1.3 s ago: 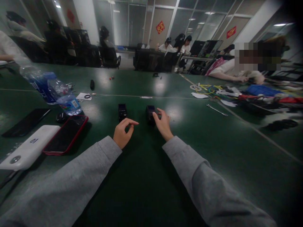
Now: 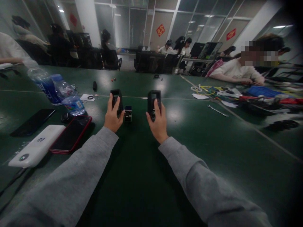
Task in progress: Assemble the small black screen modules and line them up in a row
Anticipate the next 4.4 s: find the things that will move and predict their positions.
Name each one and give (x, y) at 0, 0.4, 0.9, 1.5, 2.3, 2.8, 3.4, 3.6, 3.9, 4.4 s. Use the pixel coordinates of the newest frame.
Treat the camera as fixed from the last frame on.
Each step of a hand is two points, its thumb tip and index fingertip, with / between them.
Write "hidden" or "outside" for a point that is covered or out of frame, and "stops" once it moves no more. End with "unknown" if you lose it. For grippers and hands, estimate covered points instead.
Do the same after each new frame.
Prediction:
black plastic module casing: (116, 103) (120, 114) (126, 111) stops
black plastic module casing: (154, 104) (144, 114) (147, 113) stops
green circuit board with screen: hidden (157, 113) (158, 112) (159, 111) (159, 111) (164, 111) stops
left hand: (125, 112)/(120, 98) (124, 120)/(123, 109) (130, 121)/(132, 111) (135, 123)/(139, 114) (131, 117)/(132, 112) (130, 116)/(131, 112) (134, 121)/(136, 116) (132, 118)/(132, 114) (117, 114)/(117, 116) (115, 119)/(117, 118)
right hand: (149, 114)/(156, 100) (140, 121)/(144, 110) (150, 114)/(150, 107) (159, 115)/(161, 106) (159, 116)/(159, 107) (151, 119)/(152, 108) (149, 121)/(146, 113) (154, 116)/(152, 108) (168, 110)/(169, 104) (159, 116)/(161, 107)

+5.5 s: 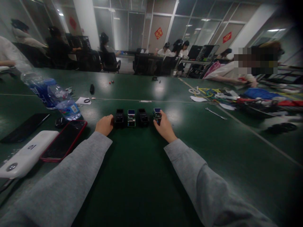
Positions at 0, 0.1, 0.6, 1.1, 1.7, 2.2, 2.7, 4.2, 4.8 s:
green circuit board with screen: (158, 115) (158, 115) (158, 115) (158, 115) (166, 121) hidden hidden hidden hidden
right hand: (155, 121)/(160, 110) (155, 121)/(160, 110) (156, 121)/(159, 110) (156, 121)/(157, 111) (167, 128)/(166, 116) unknown

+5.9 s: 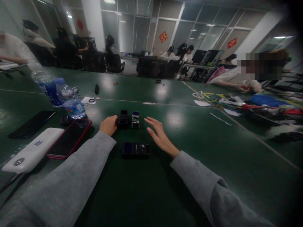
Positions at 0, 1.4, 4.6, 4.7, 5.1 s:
black plastic module casing: (124, 119) (124, 119) hidden (251, 164) (156, 123)
left hand: (115, 124)/(117, 122) (117, 123)/(118, 116) (128, 128)/(130, 125) stops
right hand: (149, 129)/(146, 120) (220, 144)/(229, 129) unknown

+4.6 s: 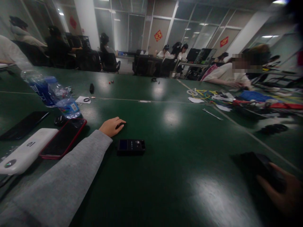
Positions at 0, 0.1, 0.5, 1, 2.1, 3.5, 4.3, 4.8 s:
black plastic module casing: hidden (238, 154) (150, 120) (132, 120) stops
black plastic module casing: (131, 147) (131, 147) (131, 147) (131, 147) (143, 120) (140, 120) stops
left hand: (123, 126)/(126, 123) (123, 126)/(126, 122) (123, 126)/(126, 122) (123, 125)/(125, 123) (123, 126)/(125, 123) (122, 125)/(125, 115) (122, 126)/(128, 115) (122, 125)/(128, 116)

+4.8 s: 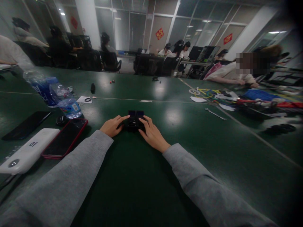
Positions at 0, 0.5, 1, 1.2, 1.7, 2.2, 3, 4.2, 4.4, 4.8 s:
black plastic module casing: (133, 120) (133, 120) (133, 120) (133, 120) (133, 120) (132, 121) (133, 119) (133, 117) (133, 115) (133, 111)
black plastic module casing: (141, 120) (141, 120) (141, 120) (141, 120) (141, 120) (142, 121) (142, 119) (142, 118) (143, 115) (144, 111)
left hand: (123, 125)/(129, 116) (123, 126)/(128, 116) (123, 126)/(128, 117) (122, 126)/(128, 117) (123, 123)/(128, 118) (131, 133)/(126, 109) (131, 130)/(130, 108) (131, 128)/(131, 105) (132, 126)/(131, 102) (131, 124)/(132, 96)
right hand: (140, 130)/(140, 118) (140, 130)/(141, 120) (140, 131)/(140, 122) (140, 130)/(140, 119) (141, 130)/(140, 120) (138, 134)/(143, 114) (144, 131)/(143, 107) (143, 129)/(143, 106) (143, 127)/(144, 104) (144, 124)/(146, 96)

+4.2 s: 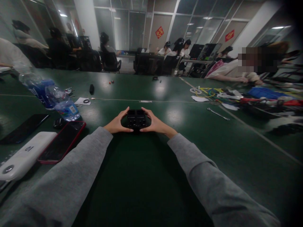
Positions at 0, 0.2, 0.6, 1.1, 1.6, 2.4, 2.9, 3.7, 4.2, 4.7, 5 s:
black plastic module casing: (132, 119) (132, 117) (131, 113) (120, 120) (122, 121) stops
black plastic module casing: (142, 119) (142, 117) (143, 113) (151, 121) (150, 121) (148, 121) stops
left hand: (130, 130)/(129, 106) (131, 129)/(130, 103) (129, 126)/(130, 97) (119, 129)/(120, 108) (120, 128)/(121, 109) (108, 109)/(105, 102) (114, 119)/(115, 114) (115, 116)/(117, 108) (117, 121)/(120, 116) stops
right hand: (142, 131)/(142, 108) (142, 129)/(142, 105) (143, 126)/(145, 98) (152, 131)/(150, 110) (150, 130)/(149, 110) (164, 109)/(167, 104) (156, 122)/(155, 117) (160, 119)/(162, 112) (145, 123)/(146, 115) (145, 124)/(146, 116) (152, 120)/(149, 115)

